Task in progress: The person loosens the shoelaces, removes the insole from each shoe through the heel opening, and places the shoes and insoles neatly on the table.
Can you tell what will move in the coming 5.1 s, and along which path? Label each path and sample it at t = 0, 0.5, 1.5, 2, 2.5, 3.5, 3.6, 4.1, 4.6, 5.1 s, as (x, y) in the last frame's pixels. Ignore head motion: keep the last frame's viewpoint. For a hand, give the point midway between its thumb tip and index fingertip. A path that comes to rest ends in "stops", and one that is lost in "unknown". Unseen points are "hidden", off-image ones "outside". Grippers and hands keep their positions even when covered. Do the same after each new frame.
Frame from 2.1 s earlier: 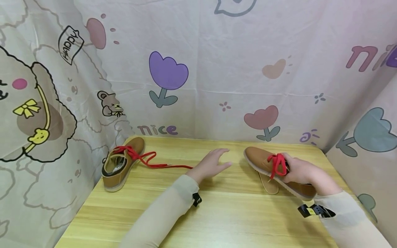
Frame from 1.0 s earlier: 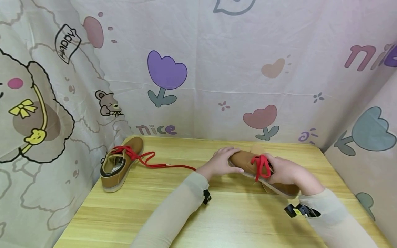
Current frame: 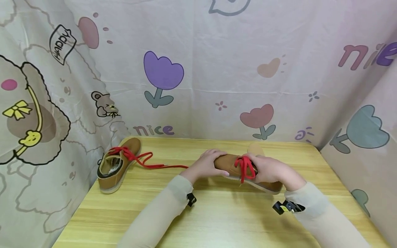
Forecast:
brown leather shoe: (248, 173) (239, 174) (228, 181) (221, 183) (217, 185) (214, 186) stops
red shoelace: (245, 167) (237, 169) (225, 176) (219, 180) (215, 182) (212, 185) stops
left hand: (226, 164) (218, 168) (207, 178) (201, 181) (197, 184) stops
right hand: (242, 173) (233, 174) (222, 181) (215, 184) (211, 187) (209, 189) (209, 188) (218, 185) (222, 186) (222, 185)

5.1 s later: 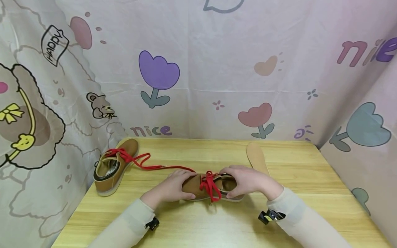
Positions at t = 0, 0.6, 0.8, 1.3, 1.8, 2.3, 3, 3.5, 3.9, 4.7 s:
right hand: (220, 186) (209, 171) (206, 172) (204, 177) (204, 179) (206, 174) (214, 152) (218, 155) (211, 167) (212, 175)

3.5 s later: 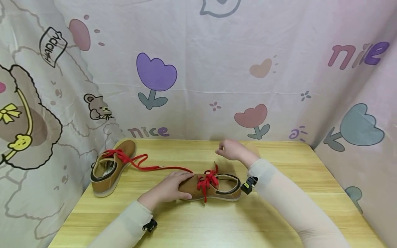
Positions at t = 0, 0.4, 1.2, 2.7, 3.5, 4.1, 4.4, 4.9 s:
right hand: (214, 155) (208, 167) (209, 174) (213, 155) (202, 174) (199, 187) (200, 186) (205, 174)

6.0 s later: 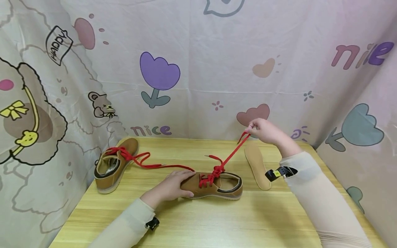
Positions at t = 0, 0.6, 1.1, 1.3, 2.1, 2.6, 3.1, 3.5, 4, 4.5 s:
red shoelace: (220, 167) (214, 172) (214, 172) (214, 172) (213, 172) (217, 166) (219, 164) (211, 174) stops
right hand: (245, 133) (233, 150) (219, 160) (215, 164) (209, 168) (218, 145) (226, 128) (224, 142) (215, 161) (208, 173)

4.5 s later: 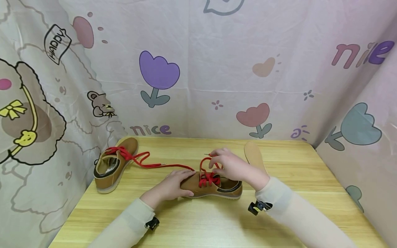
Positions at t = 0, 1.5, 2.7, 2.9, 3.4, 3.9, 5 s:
red shoelace: (210, 176) (214, 167) (215, 171) stops
right hand: (208, 172) (216, 143) (244, 135) (239, 143) (232, 155) (226, 164) (224, 175)

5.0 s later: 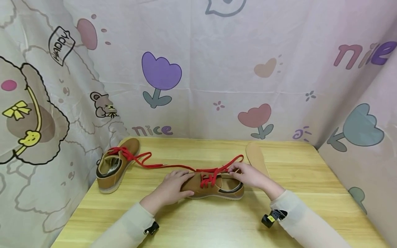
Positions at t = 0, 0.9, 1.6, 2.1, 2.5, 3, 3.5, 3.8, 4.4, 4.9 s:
brown leather shoe: (213, 186) (215, 185) (217, 183) (217, 183) (218, 182) (218, 180) stops
left hand: (190, 185) (193, 178) (191, 173) (187, 170) (190, 168) (195, 159) (196, 158) (197, 161) (206, 170) (203, 167)

